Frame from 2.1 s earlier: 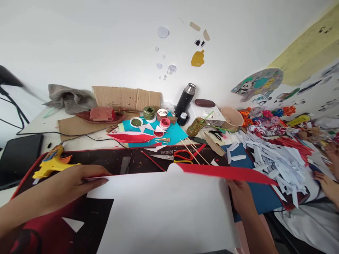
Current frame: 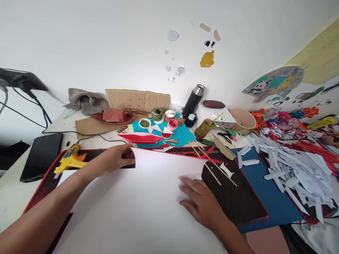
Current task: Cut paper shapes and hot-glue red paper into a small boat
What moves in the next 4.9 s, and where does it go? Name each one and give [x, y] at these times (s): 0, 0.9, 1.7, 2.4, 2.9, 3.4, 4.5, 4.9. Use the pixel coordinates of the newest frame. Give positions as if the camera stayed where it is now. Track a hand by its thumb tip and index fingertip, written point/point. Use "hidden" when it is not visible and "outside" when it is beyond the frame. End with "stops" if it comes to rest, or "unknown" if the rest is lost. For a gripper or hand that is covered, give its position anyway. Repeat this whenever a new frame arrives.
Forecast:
large white paper sheet with red back: [140, 205] [153, 203] [157, 203] stops
clear plastic ruler: hidden hidden hidden [124, 152] [143, 141] [153, 150] [171, 140] [167, 155]
red paper boat hull: [141, 138] [141, 138] [141, 138] [141, 138] [141, 138] [141, 138] [148, 151] [150, 156]
left hand: [135, 160]/[131, 159] [135, 157]/[137, 152] [132, 164]/[133, 159] [123, 142]/[119, 137] [120, 135]/[110, 131] [137, 142]/[131, 143] unknown
right hand: [182, 198]/[178, 188] [197, 194]/[190, 188] [199, 193]/[192, 189] [202, 192]/[196, 190] [198, 177]/[193, 174] [177, 149]/[173, 155] [189, 139]/[187, 146] [188, 147]/[188, 156]

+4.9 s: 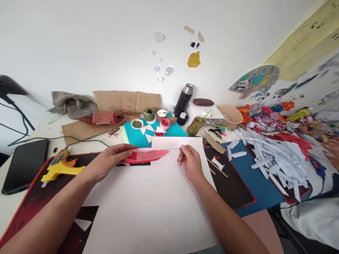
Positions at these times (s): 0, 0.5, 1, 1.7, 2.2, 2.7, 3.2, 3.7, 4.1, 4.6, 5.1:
red paper boat hull: [144, 156] [151, 161] stops
left hand: [136, 152]/[138, 149] [142, 157]/[145, 152] [141, 155]/[144, 150] [139, 152]/[144, 151] stops
right hand: [180, 144]/[181, 153] [183, 150]/[185, 159] stops

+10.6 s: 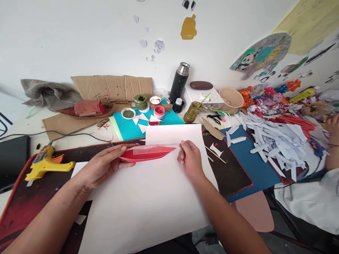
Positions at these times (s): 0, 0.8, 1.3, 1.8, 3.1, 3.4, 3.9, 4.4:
clear plastic ruler: [157, 148] [157, 148] [158, 149] [157, 149] [158, 148] [158, 148] [153, 145] [151, 144]
left hand: [129, 145]/[137, 142] [124, 141]/[137, 144] stops
right hand: [179, 139]/[183, 150] [179, 140]/[183, 150] [179, 140]/[183, 150] [179, 140]/[183, 150] [180, 140]/[183, 150] [179, 140]/[182, 149] [174, 136]/[177, 146] [174, 135]/[176, 144]

